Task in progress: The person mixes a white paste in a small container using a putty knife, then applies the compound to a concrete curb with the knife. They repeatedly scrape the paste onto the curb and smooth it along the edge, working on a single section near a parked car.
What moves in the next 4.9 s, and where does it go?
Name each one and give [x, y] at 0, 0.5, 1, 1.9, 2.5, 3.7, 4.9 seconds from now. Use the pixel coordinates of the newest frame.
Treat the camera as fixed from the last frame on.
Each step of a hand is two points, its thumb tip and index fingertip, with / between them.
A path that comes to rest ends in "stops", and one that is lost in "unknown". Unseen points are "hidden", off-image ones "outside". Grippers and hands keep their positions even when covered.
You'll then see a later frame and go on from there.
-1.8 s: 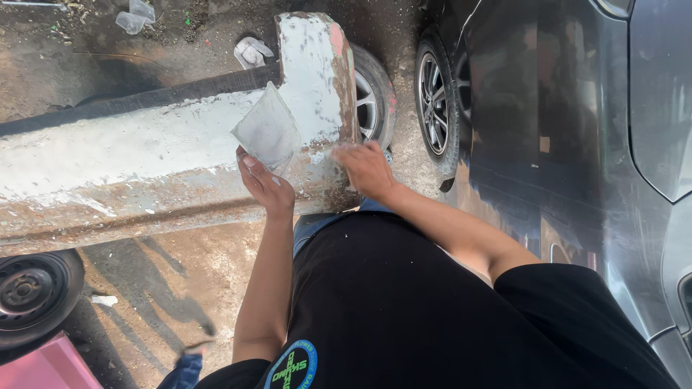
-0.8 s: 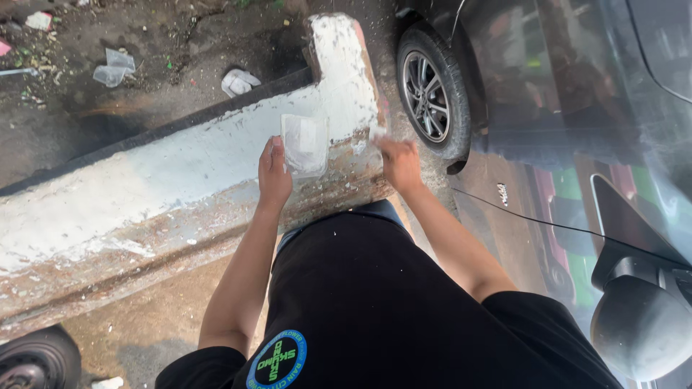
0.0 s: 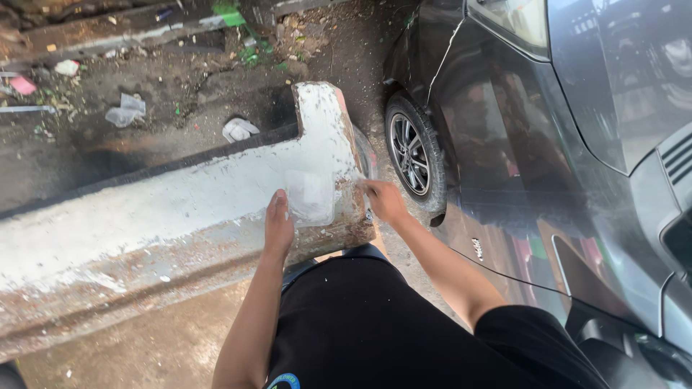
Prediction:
square clear plastic tray: [309, 198] [269, 201] [231, 246] [120, 350] [101, 357] [173, 305] [298, 238]
small flat scraper card: [353, 186] [327, 196] [271, 217] [72, 350] hidden [229, 277] [373, 175]
left hand: [281, 191]/[287, 190] [232, 196]/[240, 190] [189, 262]/[207, 249] [56, 359]/[84, 325] [50, 358]/[66, 339] [167, 325]/[175, 295] [286, 228]/[284, 227]
right hand: [363, 186]/[354, 176] [341, 191]/[335, 191] [288, 212]/[286, 206] [92, 335]/[66, 342] [141, 315]/[123, 297] [238, 274]/[231, 266] [371, 177]/[382, 162]

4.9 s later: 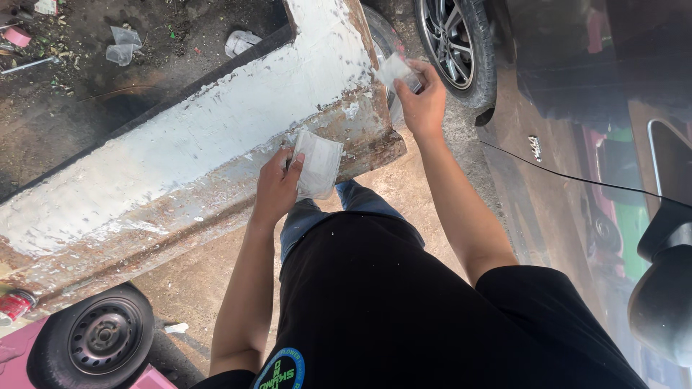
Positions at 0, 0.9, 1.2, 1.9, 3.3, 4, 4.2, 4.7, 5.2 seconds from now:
square clear plastic tray: [317, 164] [315, 178] [309, 179] [299, 166] [221, 198] [143, 286] [125, 284] [89, 263] [92, 269]
small flat scraper card: [396, 73] [362, 97] [365, 85] [373, 105] [259, 168] [167, 264] [151, 266] [118, 248] [140, 242]
small red can of paste: [13, 306] [13, 306] [13, 306] [13, 306] [13, 306] [13, 306] [13, 306] [13, 306] [43, 295]
left hand: [301, 155]/[300, 153] [299, 166]/[300, 162] [292, 171]/[293, 167] [279, 164]/[284, 171] [203, 217]/[214, 211] [129, 302]/[139, 293] [111, 300]/[122, 288] [81, 279]/[75, 272] [100, 282]/[99, 279]
right hand: [393, 77]/[405, 53] [360, 103]/[345, 92] [369, 85]/[350, 70] [383, 119]/[363, 100] [272, 171]/[271, 159] [172, 266]/[172, 258] [152, 268]/[154, 258] [121, 252]/[125, 242] [140, 249]/[151, 244]

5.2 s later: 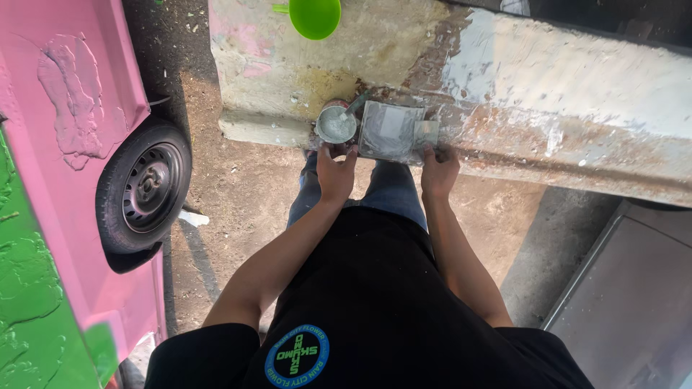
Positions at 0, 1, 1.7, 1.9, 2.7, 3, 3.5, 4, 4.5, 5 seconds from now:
small red can of paste: [336, 125] [300, 118] [275, 99] [278, 98] [271, 101] [274, 99] [273, 99] [284, 106] [282, 115] [304, 122]
green-handled putty knife: [356, 105] [314, 80] [258, 53] [263, 49] [259, 47] [264, 45] [269, 54] [293, 62] [291, 78] [319, 105]
green plastic mug: [315, 14] [329, 2] [341, 38] [334, 44] [319, 52] [323, 51] [338, 22] [341, 3] [343, 11] [332, 13]
left hand: [356, 146]/[337, 139] [329, 123]/[289, 95] [317, 88]/[263, 89] [322, 86]/[266, 87] [322, 87]/[262, 87] [323, 85]/[264, 84] [316, 91]/[262, 79] [320, 105]/[273, 84] [320, 104]/[276, 89] [333, 128]/[301, 100]
right hand: [428, 141]/[432, 142] [309, 54]/outside [327, 46]/[342, 6] [322, 55]/[329, 20] [319, 54]/[314, 33] [332, 49]/[318, 34] [327, 45]/outside [319, 32]/outside [340, 46]/outside [328, 98]/[327, 93]

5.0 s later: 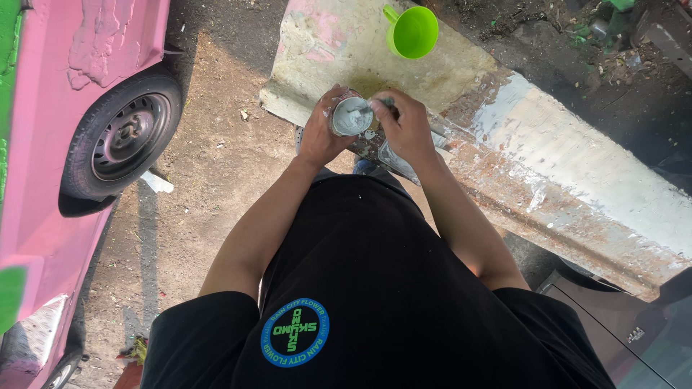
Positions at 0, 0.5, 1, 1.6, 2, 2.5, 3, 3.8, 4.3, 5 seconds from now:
small red can of paste: [351, 117] [356, 119] [363, 122] [353, 133] [361, 141] [364, 135] [363, 137] [361, 134] [349, 118] [364, 97]
green-handled putty knife: [374, 106] [385, 128] [377, 140] [375, 151] [392, 154] [396, 155] [389, 150] [388, 144] [369, 135] [376, 113]
green plastic mug: [413, 32] [413, 32] [413, 32] [413, 32] [413, 32] [413, 32] [413, 32] [413, 32] [413, 32] [405, 51]
left hand: [359, 132]/[345, 97] [364, 139]/[346, 100] [368, 141]/[355, 102] [358, 149]/[355, 112] [362, 154]/[362, 119] [364, 154]/[364, 114] [368, 153]/[365, 116] [365, 152]/[362, 113] [353, 137]/[351, 96] [370, 120]/[363, 75]
right hand: [374, 103]/[372, 99] [385, 124]/[386, 122] [379, 140]/[376, 135] [372, 147]/[371, 142] [396, 148]/[390, 149] [399, 145]/[384, 147] [386, 145]/[383, 143] [385, 141]/[381, 136] [394, 116]/[414, 85] [394, 68]/[418, 39]

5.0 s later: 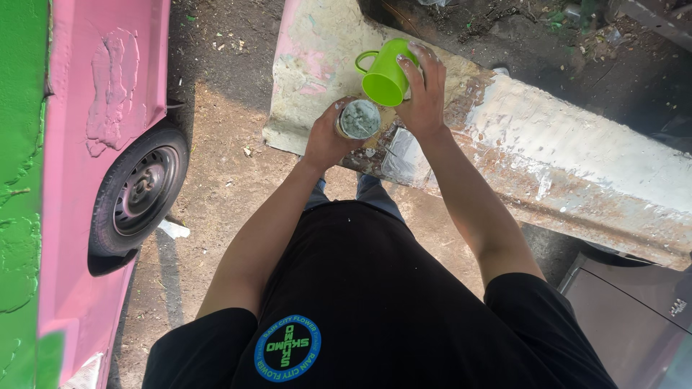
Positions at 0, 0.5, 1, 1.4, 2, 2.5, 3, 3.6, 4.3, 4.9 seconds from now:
small red can of paste: [359, 119] [360, 115] [361, 110] [345, 127] [339, 130] [351, 138] [347, 136] [349, 147] [348, 144] [348, 151]
green-handled putty knife: [373, 131] [374, 128] [376, 125] [377, 155] [373, 156] [384, 154] [384, 153] [369, 166] [378, 165] [370, 168]
green plastic mug: [390, 72] [388, 84] [400, 69] [393, 59] stops
left hand: [368, 138]/[355, 98] [372, 132]/[355, 87] [372, 132]/[356, 88] [357, 142]/[343, 106] [352, 150]/[333, 112] [353, 154]/[346, 118] [353, 152]/[342, 117] [351, 166]/[345, 127] [352, 165]/[345, 123] [347, 169]/[345, 130]
right hand: [383, 87]/[400, 59] [394, 91]/[386, 87] [388, 80]/[411, 53] [371, 72]/[409, 28] [364, 160]/[369, 134] [385, 149]/[376, 154] [386, 151]/[378, 148] [365, 163]/[361, 158] [383, 158]/[371, 161] [371, 164]/[364, 161]

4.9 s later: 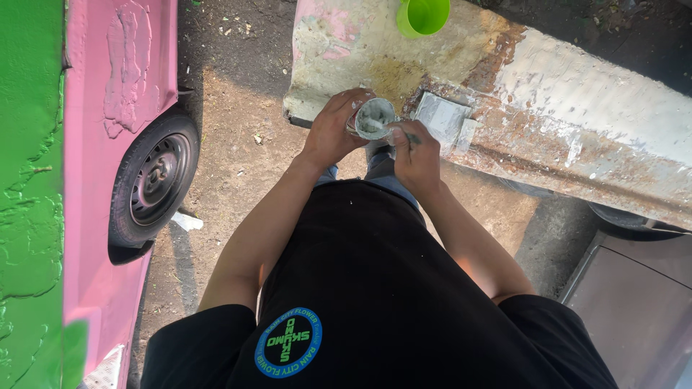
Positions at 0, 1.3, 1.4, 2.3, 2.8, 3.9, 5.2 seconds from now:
small red can of paste: [373, 119] [434, 123] [436, 123] [449, 143] [450, 141] [455, 143] [406, 133]
green-handled putty knife: [399, 133] [468, 123] [466, 121] [482, 152] [488, 168] [489, 146] [429, 152]
left hand: [372, 139]/[370, 96] [430, 147]/[435, 105] [430, 148]/[435, 106] [445, 167]/[455, 117] [449, 164]/[453, 119] [453, 163]/[458, 121] [399, 162]/[422, 112]
right hand: [400, 128]/[392, 127] [485, 109]/[470, 117] [480, 111]/[465, 117] [472, 151]/[473, 145] [476, 165]/[479, 160] [474, 144]/[477, 138] [414, 151]/[412, 146]

